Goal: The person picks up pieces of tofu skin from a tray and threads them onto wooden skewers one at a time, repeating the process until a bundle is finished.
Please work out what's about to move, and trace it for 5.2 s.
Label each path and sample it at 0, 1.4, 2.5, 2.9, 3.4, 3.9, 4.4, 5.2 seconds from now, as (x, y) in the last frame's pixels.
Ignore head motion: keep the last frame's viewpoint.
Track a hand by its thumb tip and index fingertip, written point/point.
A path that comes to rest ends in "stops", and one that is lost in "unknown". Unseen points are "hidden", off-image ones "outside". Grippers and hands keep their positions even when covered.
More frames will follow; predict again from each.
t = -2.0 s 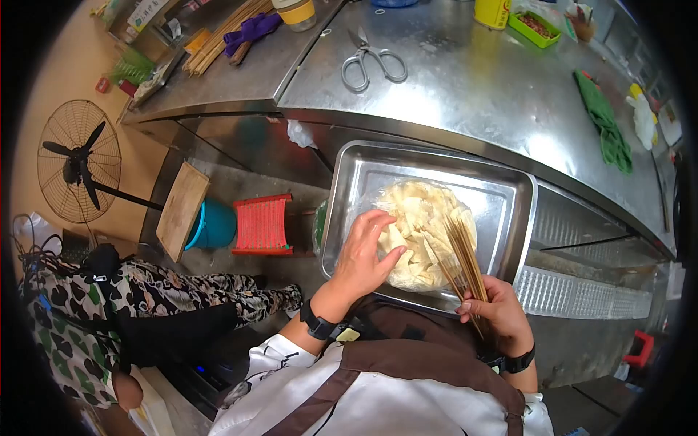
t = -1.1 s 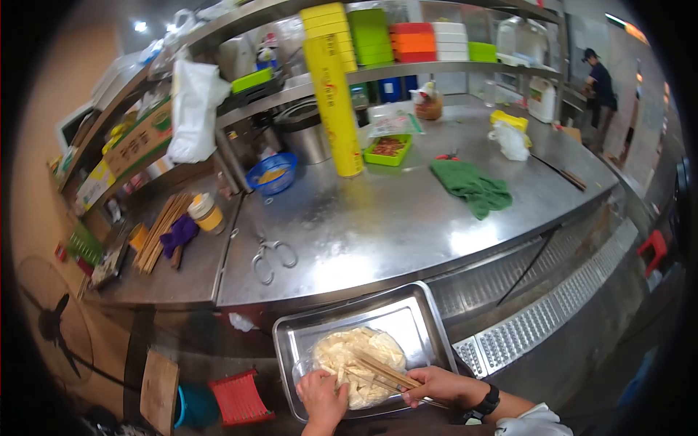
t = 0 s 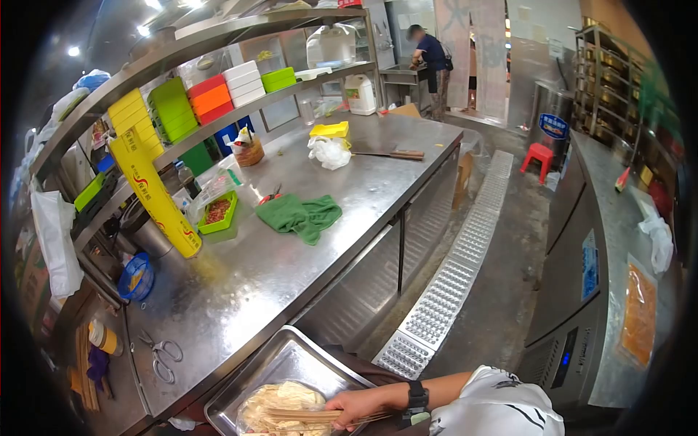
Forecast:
triangular tofu skin piece: hidden (246, 426) (258, 426) (267, 425) (262, 425) (272, 425) (277, 427) (290, 425)
left hand: outside/(254, 431) (241, 426)/(239, 418) (255, 427)/(251, 418) (265, 426)/(261, 416) (251, 425)/(250, 419) (265, 426)/(262, 420) (265, 427)/(265, 421) (278, 425)/(282, 419)
right hand: (338, 428)/(325, 427) (323, 424)/(320, 419) stops

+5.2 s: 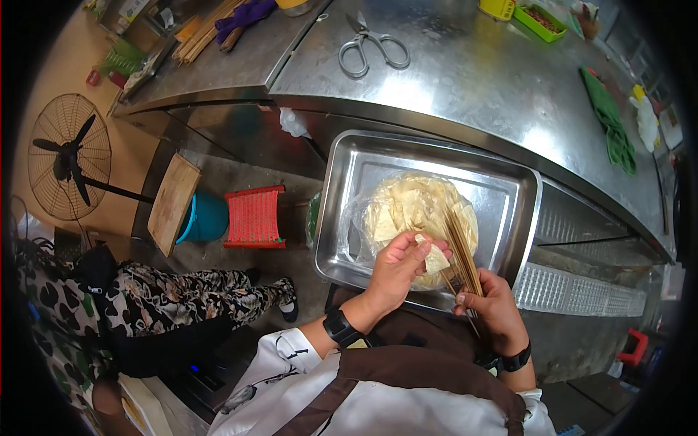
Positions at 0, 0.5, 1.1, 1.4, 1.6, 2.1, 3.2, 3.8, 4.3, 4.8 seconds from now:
bundle of wooden skewers: (464, 258) (470, 283) (465, 282) (464, 277) (464, 276) (463, 274) (460, 261) stops
triangular tofu skin piece: (433, 257) (440, 270) (439, 284) (440, 280) (441, 280) (440, 281) hidden hidden hidden hidden
triangular tofu skin piece: hidden hidden hidden (389, 234) (383, 226) (398, 235) (403, 228) (384, 215) (375, 223) (393, 226)
left hand: (425, 243)/(433, 241) (430, 250)/(429, 238) (394, 246)/(384, 223) (392, 240)/(385, 226) (386, 228)/(390, 218) (393, 230)/(405, 225) (407, 230)/(413, 216) (373, 209)/(390, 207) (363, 211)/(390, 200) (379, 215)/(398, 204)
right hand: (458, 297)/(463, 287) (470, 318)/(466, 311) (462, 322)/(460, 309) (460, 317)/(462, 305) (459, 316)/(463, 305) (458, 312)/(461, 302) (455, 300)/(458, 289) (453, 303)/(457, 291) stops

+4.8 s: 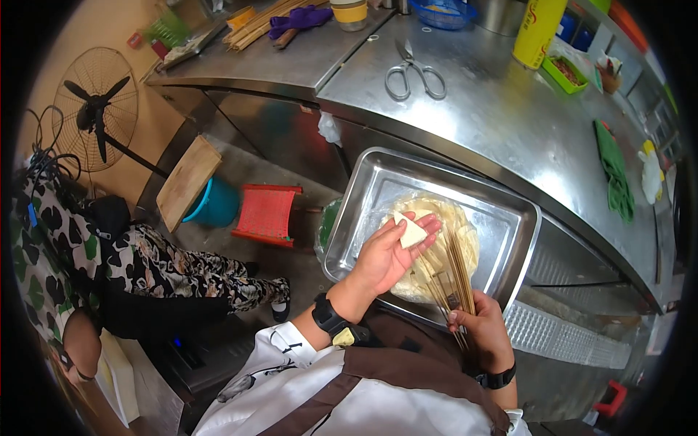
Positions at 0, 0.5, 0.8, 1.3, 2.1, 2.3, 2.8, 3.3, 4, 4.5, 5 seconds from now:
bundle of wooden skewers: (461, 277) (459, 275) (460, 276) (462, 281) (463, 288) (464, 275) (466, 264) (468, 262) (482, 266) (490, 258) (490, 272)
triangular tofu skin piece: (411, 231) (412, 230) (414, 231) (419, 242) (425, 260) (429, 248) (433, 245) (440, 253) (451, 273) (459, 252) (466, 271)
left hand: (401, 220)/(419, 213) (404, 221)/(418, 213) (407, 222)/(420, 217) (413, 235)/(424, 227) (412, 245)/(430, 245) (415, 235)/(433, 238) (421, 229)/(438, 236) (429, 236)/(446, 245) (420, 233)/(421, 220) (441, 303)/(435, 301) (453, 324)/(473, 308)
right hand: (451, 313)/(455, 304) (450, 310)/(455, 302) (450, 310)/(456, 303) (451, 315)/(457, 308) (450, 321)/(456, 315) (453, 311)/(459, 305) (455, 301)/(460, 294) (458, 300)/(463, 293) (475, 301)/(475, 292) (480, 291)/(482, 286) (479, 310)/(479, 306)

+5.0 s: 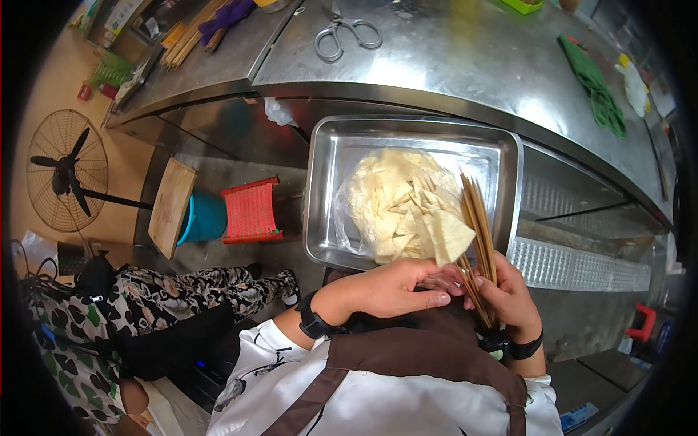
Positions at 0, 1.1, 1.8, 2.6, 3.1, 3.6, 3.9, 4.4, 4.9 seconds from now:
triangular tofu skin piece: hidden (395, 192) (396, 190) (409, 189) (417, 191) (423, 196) (428, 201) (438, 210) (451, 226)
left hand: (444, 302)/(465, 278) (381, 202)/(391, 178) (386, 184)/(394, 174) (404, 184)/(403, 172) (415, 192)/(413, 177) (416, 190)/(421, 177) (418, 192)/(427, 186) (431, 204)/(438, 197) (449, 220)/(455, 214)
right hand: (475, 277)/(474, 272) (476, 274)/(473, 267) (469, 275)/(468, 256) stops

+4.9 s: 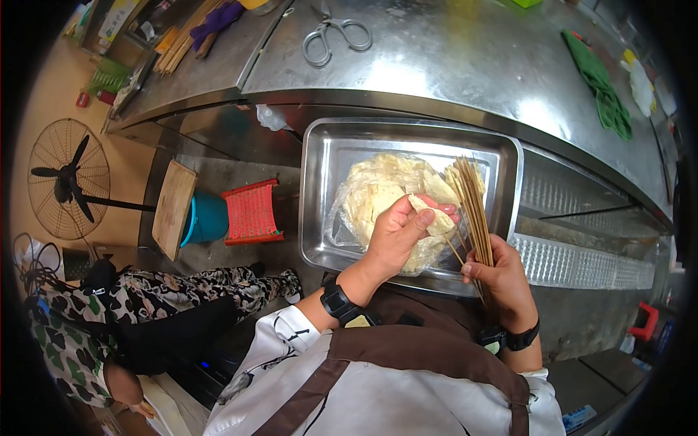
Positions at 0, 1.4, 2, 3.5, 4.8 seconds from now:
bundle of wooden skewers: (474, 216) (489, 225) (484, 220) (475, 221) hidden
triangular tofu skin piece: hidden hidden (403, 219) (422, 204) (431, 215)
left hand: (432, 212)/(439, 206) (393, 215)/(390, 202) (402, 233)/(394, 220) (421, 204)/(414, 190) (415, 192)/(426, 189)
right hand: (465, 267)/(468, 250) (483, 267)/(478, 245) (472, 271)/(475, 251) (466, 273)/(472, 256) unknown

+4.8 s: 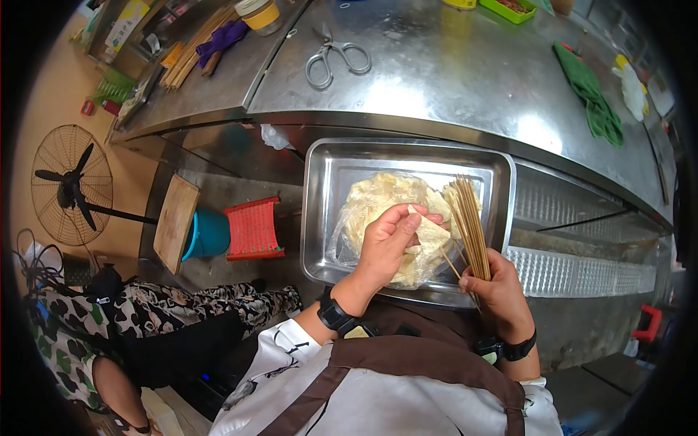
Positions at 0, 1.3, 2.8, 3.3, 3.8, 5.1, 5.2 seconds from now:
bundle of wooden skewers: hidden (481, 242) (479, 226) (477, 231) (470, 235) (467, 225) (466, 224)
triangular tofu skin piece: (430, 233) (453, 260) hidden hidden hidden hidden hidden
triangular tofu skin piece: hidden hidden (401, 224) (393, 206) (398, 203) (412, 207) (412, 208)
left hand: (415, 212)/(425, 210) (440, 239)/(450, 241) (401, 235)/(397, 218) (384, 200)/(386, 195) (388, 199)/(391, 192) (395, 196)/(399, 185) (395, 197)/(399, 190)

